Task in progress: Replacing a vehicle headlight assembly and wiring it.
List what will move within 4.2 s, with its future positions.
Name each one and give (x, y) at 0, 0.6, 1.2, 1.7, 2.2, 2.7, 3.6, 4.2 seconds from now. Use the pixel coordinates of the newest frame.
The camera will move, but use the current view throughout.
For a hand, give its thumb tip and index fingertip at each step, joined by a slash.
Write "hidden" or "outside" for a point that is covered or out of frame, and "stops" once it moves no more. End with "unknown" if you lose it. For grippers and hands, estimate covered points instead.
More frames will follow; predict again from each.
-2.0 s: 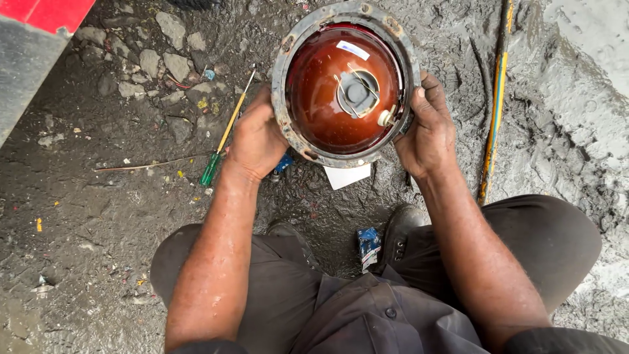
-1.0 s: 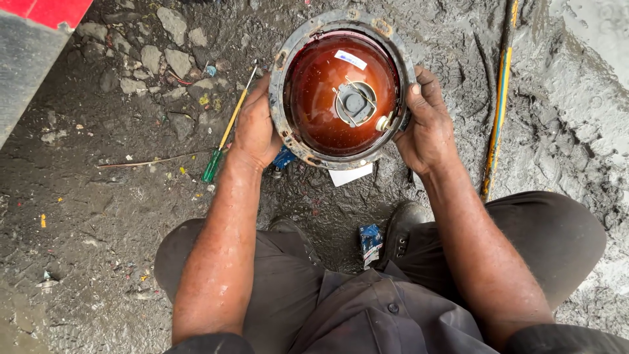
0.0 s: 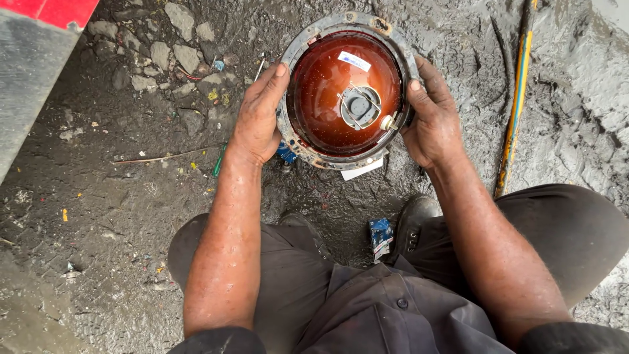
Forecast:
round headlight assembly with red-brown back: (346, 91) (343, 93) (340, 94) (335, 100) (337, 96) (334, 102) (345, 142) (369, 235)
left hand: (279, 68)/(298, 58) (279, 63)/(283, 52) (296, 66)/(290, 53) (290, 69)/(292, 67) (286, 67)/(286, 60) (274, 82)/(277, 61) (309, 144)/(277, 111) (337, 228)/(321, 187)
right hand: (415, 81)/(411, 57) (409, 86)/(408, 60) (404, 90)/(405, 64) (398, 95)/(397, 69) (409, 84)/(405, 58) (380, 154)/(390, 68) (408, 151)/(389, 144) (417, 219)/(402, 189)

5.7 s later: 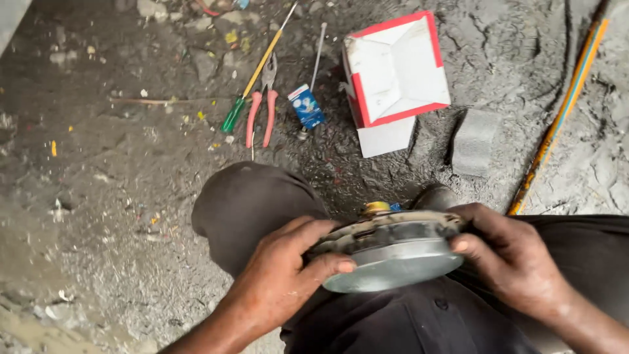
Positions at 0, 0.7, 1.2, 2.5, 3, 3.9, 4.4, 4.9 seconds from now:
round headlight assembly with red-brown back: (391, 250) (395, 247) (373, 241) (362, 199) (362, 177) (345, 255) (364, 261) (398, 264)
left hand: (349, 261)/(331, 224) (358, 252)/(350, 210) (346, 203)/(335, 204) (217, 215)/(202, 173) outside (363, 221)/(356, 207) (391, 217)/(380, 205) (366, 239)/(372, 232)
right hand: (454, 243)/(450, 219) (464, 252)/(454, 207) (431, 222)/(424, 205) (418, 166)/(408, 156) (416, 143)/(411, 138) (387, 221)/(373, 198) (390, 240)/(377, 199) (397, 259)/(379, 207)

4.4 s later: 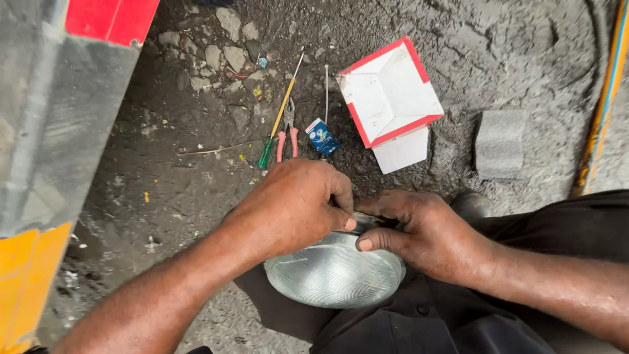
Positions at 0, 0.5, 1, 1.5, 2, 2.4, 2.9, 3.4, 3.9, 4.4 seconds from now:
round headlight assembly with red-brown back: (336, 265) (361, 267) (357, 263) (346, 261) (351, 264) (352, 261) (350, 264) (336, 260) (335, 268) (340, 275)
left hand: (349, 226)/(343, 216) (330, 246)/(334, 239) (343, 235)/(333, 230) (334, 237)/(328, 226) (340, 249)/(338, 237) (341, 253)/(337, 244) (334, 287)/(336, 265) (333, 304)/(338, 267) (338, 295)/(337, 274) (344, 297)/(336, 259)
right hand: (361, 247)/(354, 212) (357, 262)/(347, 218) (357, 262)/(345, 219) (358, 270)/(344, 225) (358, 273)/(346, 228) (361, 280)/(344, 236) (361, 281)/(343, 259) (374, 284)/(347, 251) (372, 284)/(349, 260) (372, 281)/(347, 269)

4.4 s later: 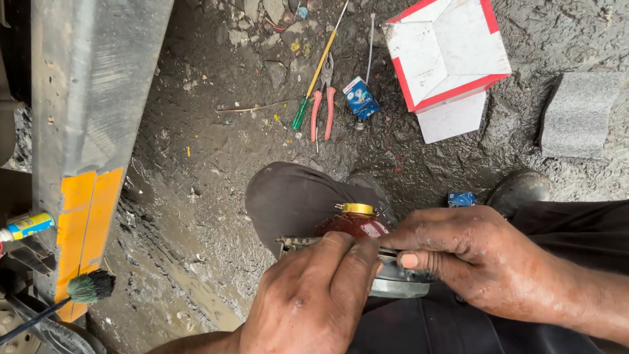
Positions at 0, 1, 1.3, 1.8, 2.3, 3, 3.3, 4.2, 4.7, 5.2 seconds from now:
round headlight assembly with red-brown back: (370, 251) (367, 256) (373, 251) (357, 245) (366, 246) (370, 247) (369, 241) (367, 238) (401, 244) (389, 245)
yellow-shaft screwdriver with green handle: (319, 69) (319, 69) (319, 69) (319, 69) (319, 69) (319, 69) (319, 69) (319, 69) (319, 69) (313, 53)
left hand: (372, 274)/(366, 235) (349, 286)/(364, 258) (362, 271)/(353, 244) (368, 276)/(357, 257) (369, 267)/(361, 249) (370, 260)/(356, 246) (375, 261)/(356, 258) (316, 187)/(318, 164) (319, 82)/(313, 75) (309, 79)/(305, 74)
right hand: (403, 262)/(377, 245) (402, 280)/(377, 247) (401, 271)/(381, 239) (402, 260)/(381, 239) (403, 258)/(382, 236) (407, 253)/(394, 234) (422, 257)/(403, 240) (430, 248)/(429, 226) (493, 255)/(494, 248) (472, 268)/(477, 263)

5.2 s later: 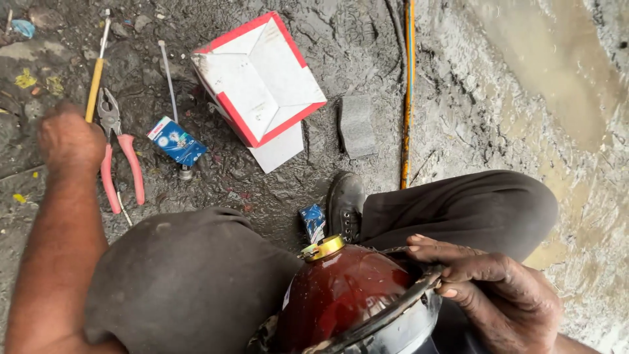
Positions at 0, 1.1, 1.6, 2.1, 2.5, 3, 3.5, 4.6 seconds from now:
round headlight assembly with red-brown back: (354, 307) (374, 294) (386, 293) (387, 293) (382, 290) (373, 284) (366, 283) (430, 299)
yellow-shaft screwdriver with green handle: (94, 88) hidden hidden outside outside hidden hidden (480, 249)
right hand: (446, 285)/(447, 278) (437, 272)/(439, 255) (436, 270)/(439, 249) (437, 272)/(430, 236) (436, 270)/(424, 233) (429, 253)/(435, 234) (428, 248)/(432, 232) (434, 271)/(434, 251)

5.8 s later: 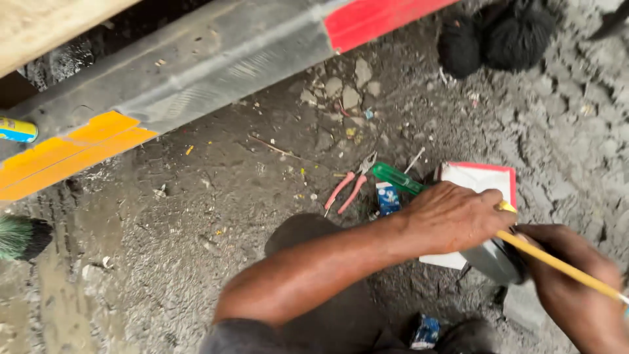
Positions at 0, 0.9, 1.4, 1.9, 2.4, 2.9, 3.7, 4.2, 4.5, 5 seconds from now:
round headlight assembly with red-brown back: (491, 251) (499, 224) (499, 230) (515, 214) (506, 239) (522, 238) (523, 234) (522, 235) (523, 235) (518, 240)
yellow-shaft screwdriver with green handle: (521, 246) (511, 217) (536, 220) (524, 230) (512, 241) (529, 244) (535, 225) (538, 228) (541, 226) (513, 225)
left hand: (492, 233)/(503, 226) (486, 194)/(514, 193) (511, 208)/(528, 207) (466, 180)/(480, 179) (501, 223)/(518, 225) (510, 226)/(524, 202) (509, 217)/(524, 193) (513, 219)/(524, 194) (516, 220)/(524, 192) (496, 213)/(506, 196)
right hand: (525, 242)/(524, 234) (509, 214)/(513, 204) unknown

